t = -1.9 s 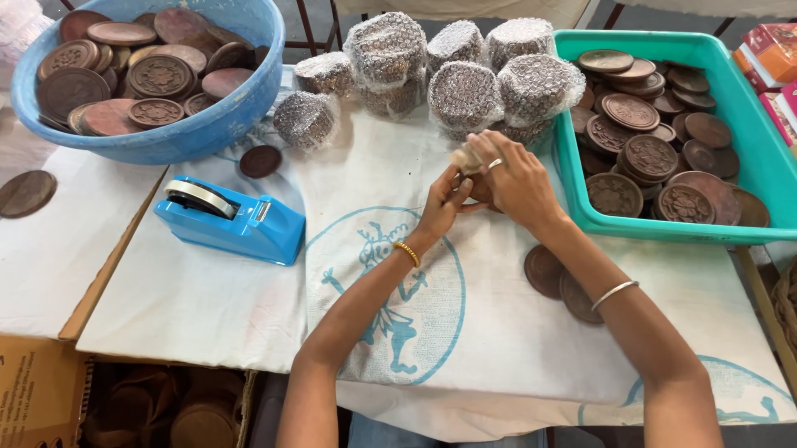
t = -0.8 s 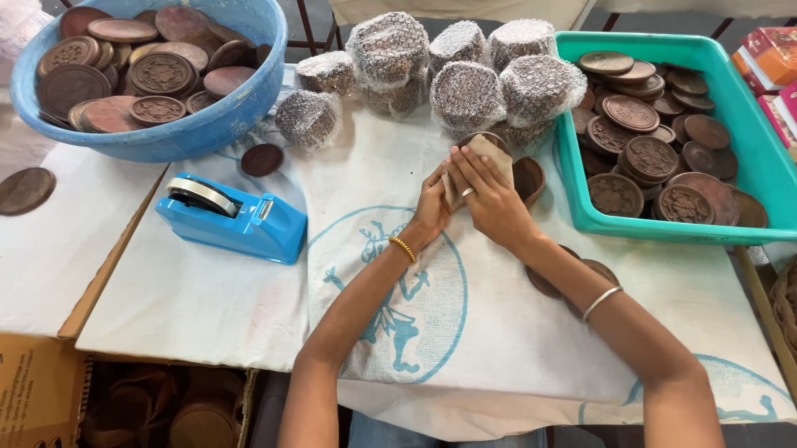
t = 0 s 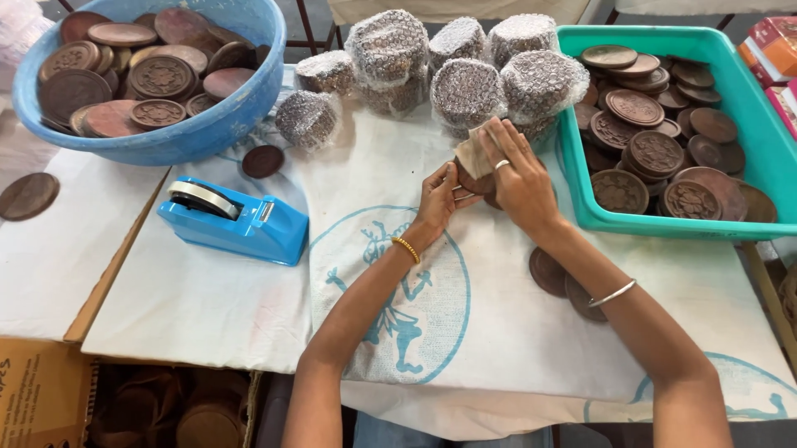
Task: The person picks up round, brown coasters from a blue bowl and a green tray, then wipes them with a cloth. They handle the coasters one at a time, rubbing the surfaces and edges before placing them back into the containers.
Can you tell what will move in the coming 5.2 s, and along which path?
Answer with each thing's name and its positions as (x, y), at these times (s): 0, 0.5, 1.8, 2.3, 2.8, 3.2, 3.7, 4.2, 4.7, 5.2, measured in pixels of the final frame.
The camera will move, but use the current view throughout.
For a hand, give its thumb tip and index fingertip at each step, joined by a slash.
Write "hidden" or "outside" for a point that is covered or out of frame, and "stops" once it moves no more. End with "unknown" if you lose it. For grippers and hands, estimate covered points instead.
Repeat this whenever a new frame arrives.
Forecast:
beige wiping cloth: (479, 152) (483, 159) (447, 179) (458, 172) (450, 177) (441, 193) (435, 160) (435, 139) (445, 150) (438, 174)
round brown coaster: (477, 171) (471, 160) (465, 159) (455, 171) (455, 168) (456, 168) (443, 141) (444, 166) (447, 160) (448, 139)
left hand: (453, 165)/(470, 163) (446, 161)/(464, 159) (416, 151)/(477, 143) (425, 160)/(468, 153) (426, 154)/(462, 139) (425, 156)/(456, 137) (396, 130)/(451, 111) (417, 151)/(453, 142) (420, 138)/(460, 123) (416, 124)/(456, 109)
right hand: (501, 164)/(482, 138) (499, 162)/(479, 137) (464, 195)/(443, 176) (481, 177)/(462, 158) (462, 192)/(447, 156) (455, 199)/(432, 175) (450, 178)/(423, 156) (451, 144)/(443, 115) (474, 146)/(461, 121) (461, 168)/(451, 154)

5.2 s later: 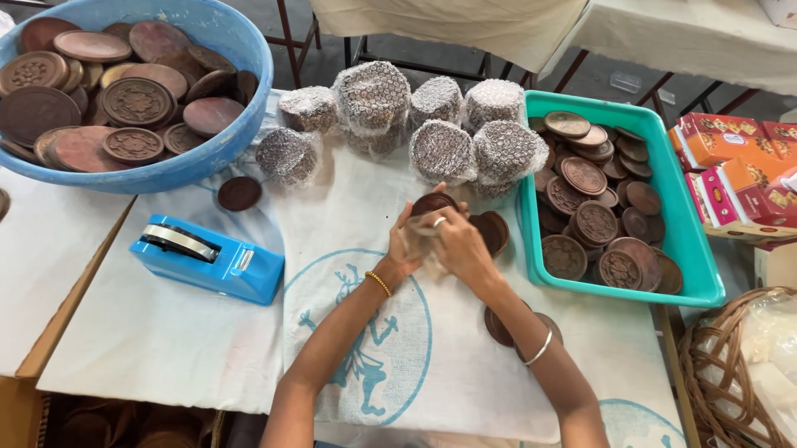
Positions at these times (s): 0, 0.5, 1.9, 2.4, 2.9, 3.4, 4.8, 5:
beige wiping cloth: (422, 238) (424, 254) (436, 248) (442, 242) (447, 232) (450, 233) (435, 227) (436, 241)
left hand: (409, 199)/(444, 186) (417, 204)/(457, 194) (420, 209)/(450, 194) (415, 205)/(444, 189) (418, 206)/(448, 193) (419, 208)/(448, 195) (431, 207)/(448, 193) (416, 199)/(445, 180)
right hand: (442, 235)/(435, 221) (430, 248)/(425, 232) (458, 231)/(456, 227) (463, 223)/(462, 216) (468, 216)/(464, 206) (471, 217)/(465, 207) (443, 224)/(433, 212) (457, 226)/(453, 215)

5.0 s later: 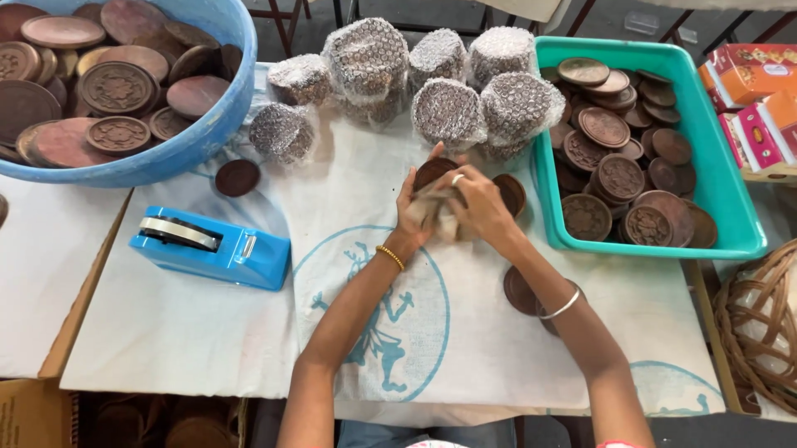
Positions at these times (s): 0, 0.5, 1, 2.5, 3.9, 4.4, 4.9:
beige wiping cloth: (435, 208) (434, 198) (433, 194) (448, 195) (431, 216) (446, 199) (437, 206)
left hand: (411, 165)/(441, 143) (421, 166)/(458, 155) (415, 165)/(449, 151) (420, 165)/(456, 151) (417, 169)/(460, 157) (428, 170)/(462, 160) (421, 169)/(460, 160)
right hand: (455, 191)/(450, 179) (442, 191)/(434, 178) (443, 189)/(429, 177) (465, 187)/(458, 174) (432, 208)/(425, 203) (449, 194)/(443, 185) (440, 196)/(433, 190)

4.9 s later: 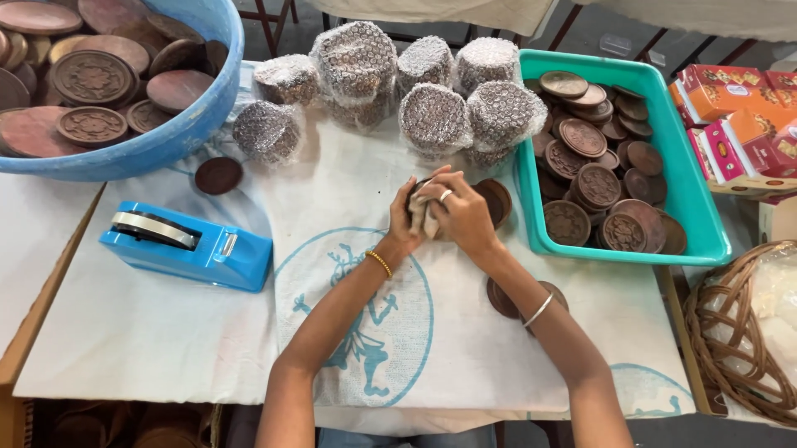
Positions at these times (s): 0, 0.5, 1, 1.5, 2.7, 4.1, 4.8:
beige wiping cloth: (426, 212) (428, 215) (417, 216) (419, 215) (437, 198) (442, 196) (680, 149)
round brown coaster: (428, 200) (434, 200) (429, 194) (424, 193) (429, 205) (433, 203) (493, 206)
left hand: (410, 175)/(448, 167) (421, 177)/(456, 169) (407, 175)/(442, 160) (403, 174)/(438, 158) (416, 176)/(451, 164) (413, 172)/(452, 167) (490, 178)/(489, 171)
right hand: (428, 202)/(422, 196) (429, 209)/(424, 199) (424, 231)/(410, 198) (434, 224)/(418, 202) (444, 203)/(449, 175) (441, 207)/(438, 186) (675, 158)/(715, 140)

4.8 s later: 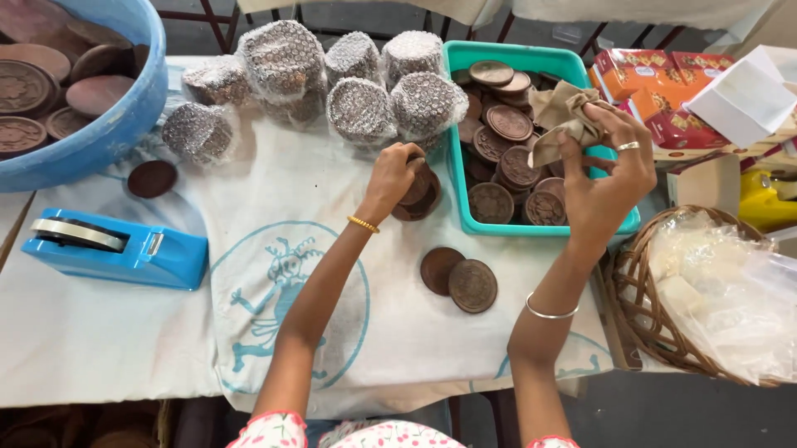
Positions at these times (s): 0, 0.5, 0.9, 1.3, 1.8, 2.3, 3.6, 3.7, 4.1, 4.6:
beige wiping cloth: (563, 118) (578, 118) (568, 121) (550, 129) (537, 132) (521, 138) (348, 184) (347, 187) (340, 183) (356, 180)
round brown coaster: (442, 270) (442, 270) (442, 270) (442, 270) (433, 273) (426, 234) (341, 187) (341, 189) (340, 191) (347, 194)
left hand: (423, 160)/(422, 154) (402, 193)/(402, 171) (408, 209)/(403, 184) (424, 214)/(415, 191) (423, 301)/(446, 251) (427, 263)/(440, 198) (324, 171)/(362, 157) (326, 169)/(363, 156) (327, 169)/(366, 157) (346, 168)/(390, 162)
right hand: (561, 127)/(589, 107) (577, 128)/(609, 107) (566, 132)/(598, 108) (547, 136)/(575, 113) (535, 142)/(564, 119) (518, 147)/(544, 122) (364, 222)/(332, 193) (361, 225)/(332, 198) (356, 217)/(336, 190) (366, 205)/(363, 173)

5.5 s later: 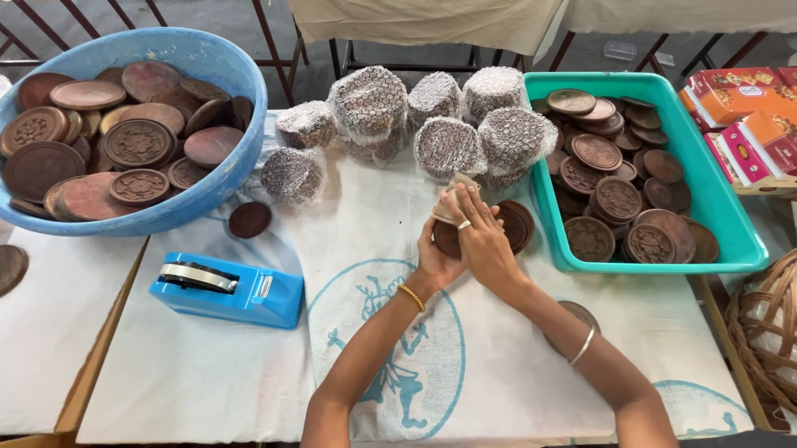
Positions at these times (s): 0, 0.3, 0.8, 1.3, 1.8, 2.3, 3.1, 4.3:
beige wiping cloth: (453, 199) (432, 226) (449, 210) (452, 212) (447, 219) (447, 219) (459, 205) (453, 208)
left hand: (433, 211)/(470, 196) (425, 206)/(468, 194) (436, 211)/(473, 198) (420, 211)/(462, 200) (429, 210)/(466, 193) (431, 211)/(469, 198) (422, 208)/(462, 198) (415, 207)/(443, 207)
right hand: (462, 234)/(442, 204) (448, 250)/(422, 221) (454, 237)/(439, 207) (454, 234)/(447, 201) (449, 239)/(437, 210) (456, 240)/(441, 211) (455, 231)/(445, 203) (457, 220)/(454, 193)

